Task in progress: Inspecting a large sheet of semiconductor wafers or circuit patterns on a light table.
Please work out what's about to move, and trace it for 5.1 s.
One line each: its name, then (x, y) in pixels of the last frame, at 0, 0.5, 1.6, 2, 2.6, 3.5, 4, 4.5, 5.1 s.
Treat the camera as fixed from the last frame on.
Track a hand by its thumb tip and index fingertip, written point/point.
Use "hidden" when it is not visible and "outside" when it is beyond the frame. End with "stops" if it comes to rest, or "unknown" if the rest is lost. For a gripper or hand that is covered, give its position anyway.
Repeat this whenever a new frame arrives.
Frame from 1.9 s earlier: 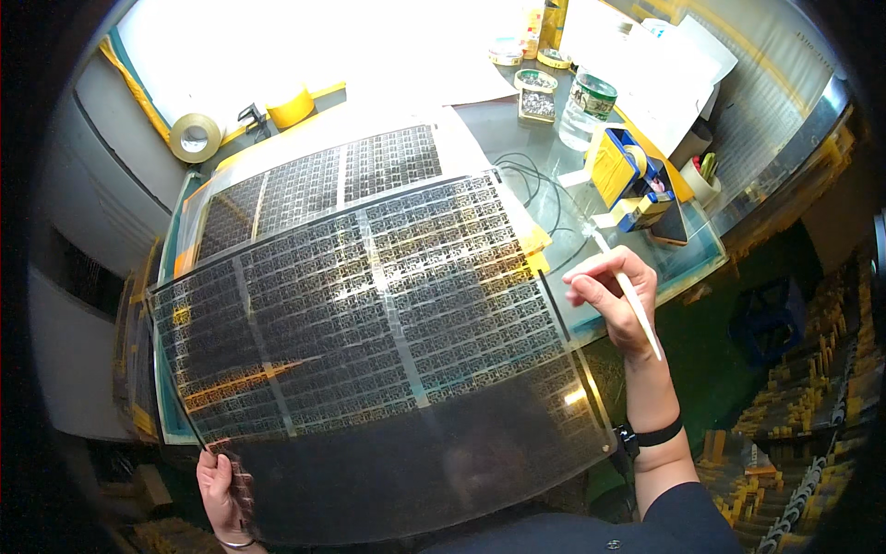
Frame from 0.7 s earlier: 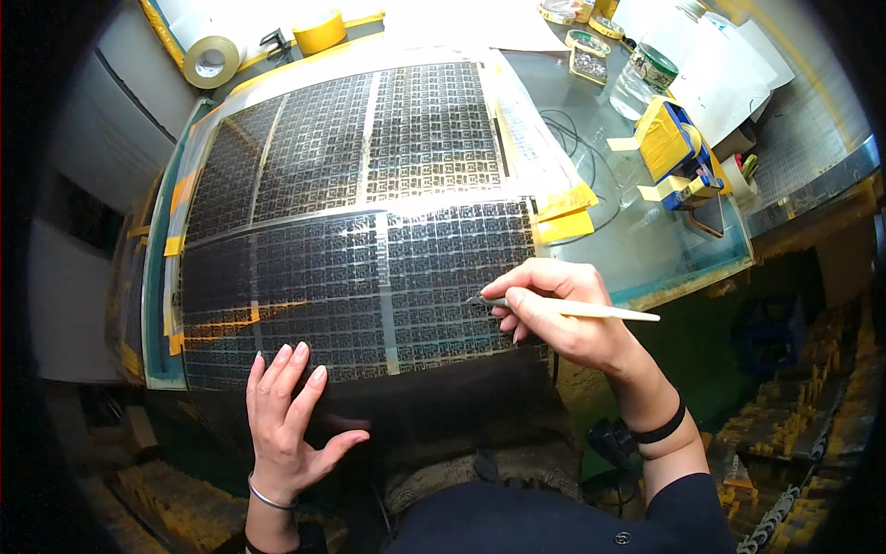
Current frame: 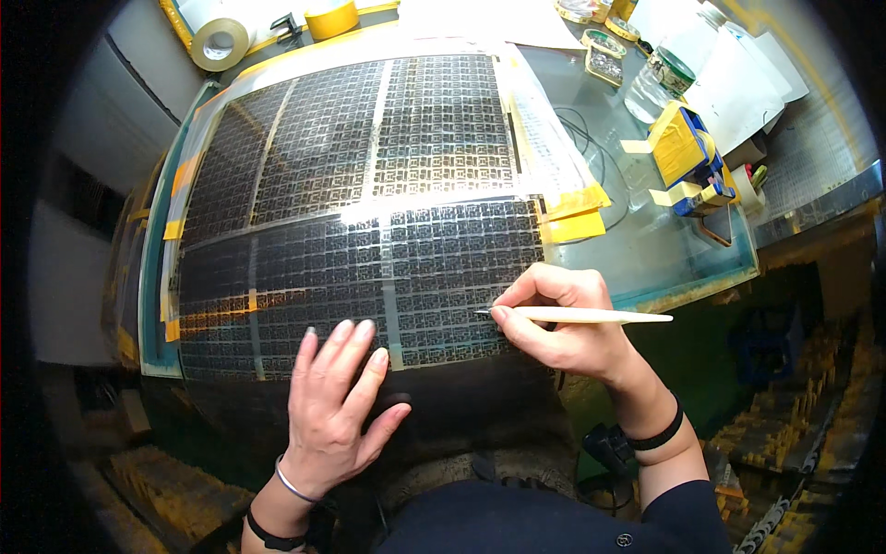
black circuit pattern film sheet: (364, 330) (365, 334) (365, 334) (365, 334) (365, 334) (365, 334) (365, 334) (365, 340) (369, 352)
white-handled craft knife: (577, 314) (577, 316) (576, 317) (575, 315) (575, 317) (575, 314) (575, 313) (434, 433) (656, 365)
left hand: (402, 407)/(385, 355) (423, 407)/(423, 355) unknown
right hand: (501, 310)/(508, 309) (500, 314)/(507, 312) (502, 315)/(504, 311) (503, 314)/(505, 310) (502, 316)/(505, 311) (502, 315)/(504, 310) (502, 311)/(509, 311) (405, 431)/(397, 376) (639, 317)/(654, 279)

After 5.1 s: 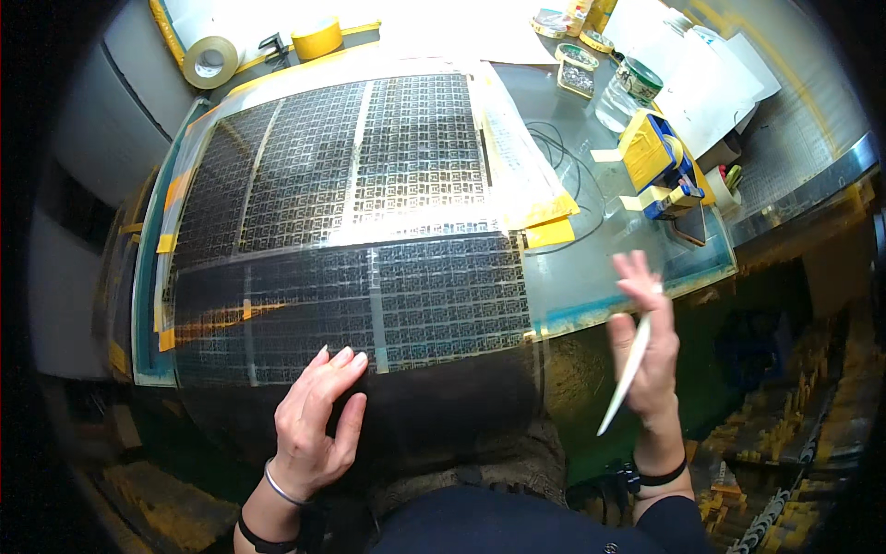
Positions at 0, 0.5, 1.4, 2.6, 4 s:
black circuit pattern film sheet: (354, 357) (352, 362) (353, 361) (312, 302) (320, 277)
white-handled craft knife: (631, 363) (540, 336) (545, 332) (508, 325) (552, 352)
left hand: (354, 394)/(362, 365) (351, 400)/(360, 377) (357, 398)/(363, 373) (211, 440)/(193, 437) (297, 409)/(317, 439)
right hand: (612, 317)/(625, 280) (512, 314)/(518, 295) (520, 301)/(524, 289) (492, 294)/(505, 259) (485, 309)/(468, 264)

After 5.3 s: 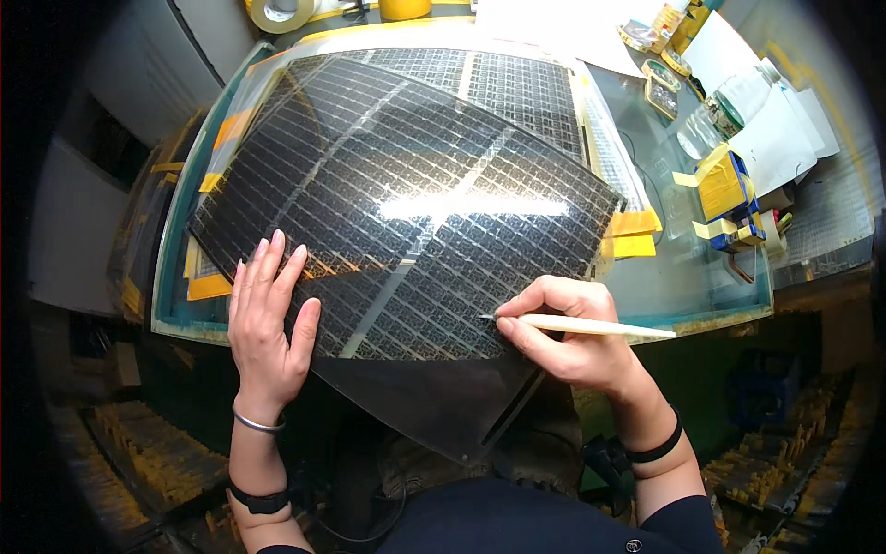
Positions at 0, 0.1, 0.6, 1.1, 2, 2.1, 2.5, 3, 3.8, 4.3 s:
black circuit pattern film sheet: (408, 229) (408, 228) (408, 228) (402, 226) (408, 213) (407, 211) (408, 208) (430, 209) (427, 220) (431, 202)
white-handled craft knife: (581, 325) (580, 327) (581, 326) (634, 297) (665, 351) (656, 352) (653, 283) (669, 283) (676, 287) (675, 287)
right hand: (504, 324)/(505, 314) (504, 324)/(505, 314) (503, 322)/(504, 313) (553, 281)/(543, 263) (654, 323)/(682, 278) (641, 316)/(673, 264) (633, 249)/(653, 205) (652, 244)/(661, 210) stops

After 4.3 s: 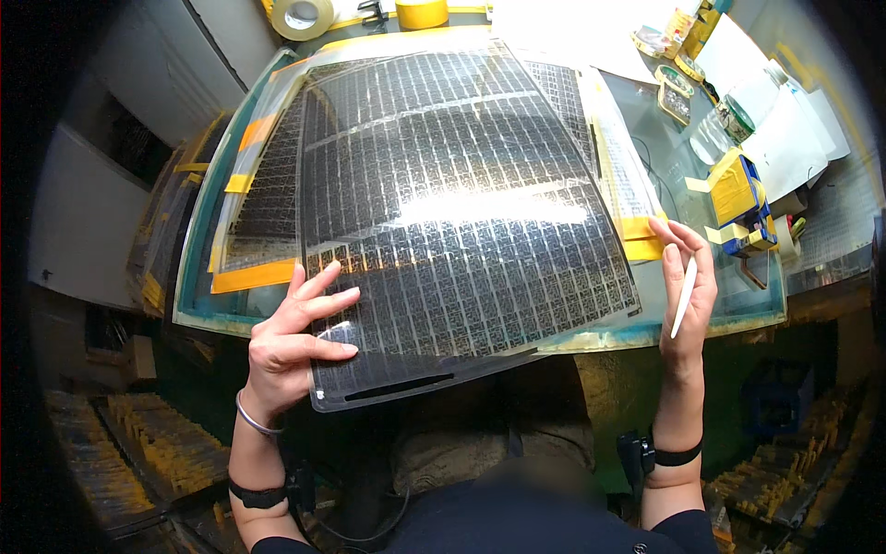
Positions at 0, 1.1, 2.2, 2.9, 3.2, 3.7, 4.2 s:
black circuit pattern film sheet: (450, 205) (451, 175) (457, 173) (459, 172) (455, 173) (458, 176) (454, 199)
white-handled craft knife: (685, 291) (639, 296) (640, 296) (641, 296) (645, 296) (641, 299) (653, 298)
left hand: (351, 366)/(355, 352) (423, 390)/(425, 354) (425, 375)/(399, 349) (422, 361)/(401, 354) (292, 302)/(292, 326) (474, 384)/(494, 348) (433, 378)/(445, 368)
right hand: (670, 248)/(669, 221) (602, 293)/(627, 238) (605, 290)/(630, 239) (607, 289)/(630, 239) (608, 290)/(632, 239) (606, 290)/(629, 240) (629, 267)/(638, 240)

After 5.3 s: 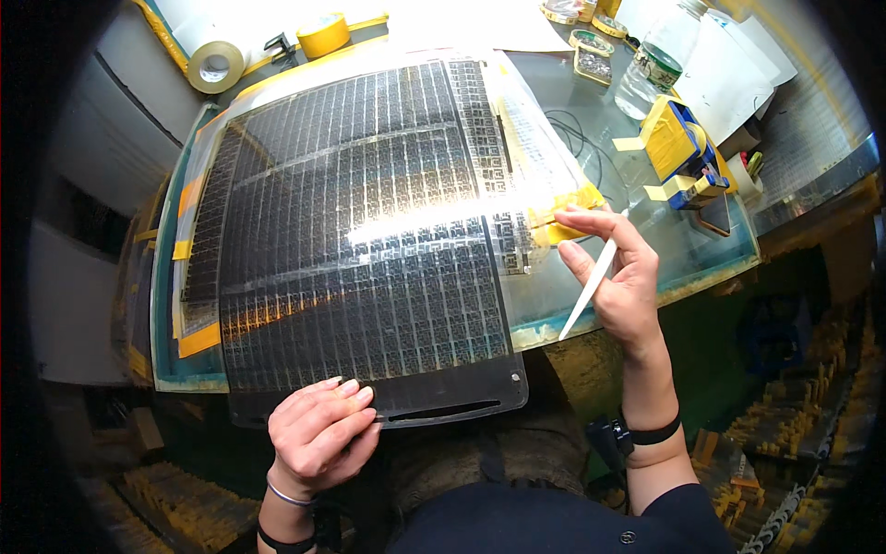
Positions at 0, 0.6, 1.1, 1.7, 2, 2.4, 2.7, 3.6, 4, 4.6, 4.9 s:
black circuit pattern film sheet: (354, 229) (356, 228) (344, 213) (341, 206) stops
white-handled craft knife: (592, 280) (594, 279) (648, 289) (574, 318) (575, 320) (574, 321) (575, 319) (544, 331) (566, 324) (586, 311) (586, 331)
left hand: (372, 418)/(369, 412) (371, 416)/(364, 408) (367, 391)/(358, 373) (374, 384)/(359, 361) (374, 382)/(360, 361) unknown
right hand: (560, 250)/(566, 219) (562, 249)/(566, 219) (650, 271)/(578, 224) (505, 335)/(507, 327) (505, 334)/(509, 329) (506, 332)/(511, 329) (506, 334)/(512, 331) (481, 344)/(480, 329) (502, 345)/(500, 338) (530, 298)/(499, 270) (524, 329)/(509, 345)

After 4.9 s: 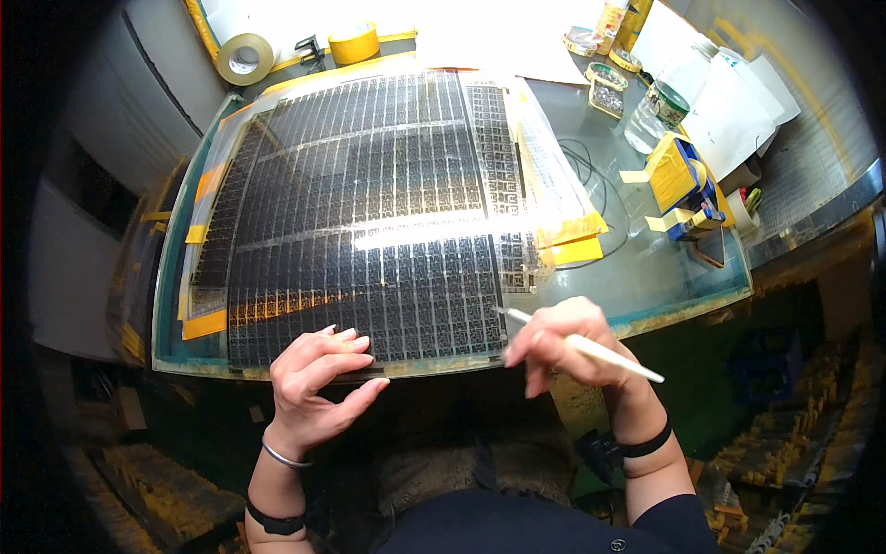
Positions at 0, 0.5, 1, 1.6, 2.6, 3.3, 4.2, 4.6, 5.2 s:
black circuit pattern film sheet: (364, 211) (362, 236) (348, 235) (277, 219) (306, 216) (341, 276) (362, 288) (343, 252) (339, 252)
white-handled craft knife: (584, 345) (601, 317) (599, 315) (600, 314) (599, 315) (659, 295) (639, 288) (637, 289) (620, 291)
left hand: (381, 381)/(366, 360) (398, 485)/(390, 472) (333, 388)/(363, 399) (246, 376)/(258, 373) (241, 377)/(251, 359) (216, 362)/(229, 364) (279, 422)/(273, 398) (206, 370)/(207, 360) (198, 372)/(196, 375)
right hand: (527, 339)/(512, 354) (558, 281)/(530, 294) (557, 281)/(532, 293) (560, 282)/(537, 293) (557, 280)/(533, 292) (648, 262)/(666, 233) (619, 253)/(636, 223) (619, 254)/(633, 224) (595, 249)/(598, 229)

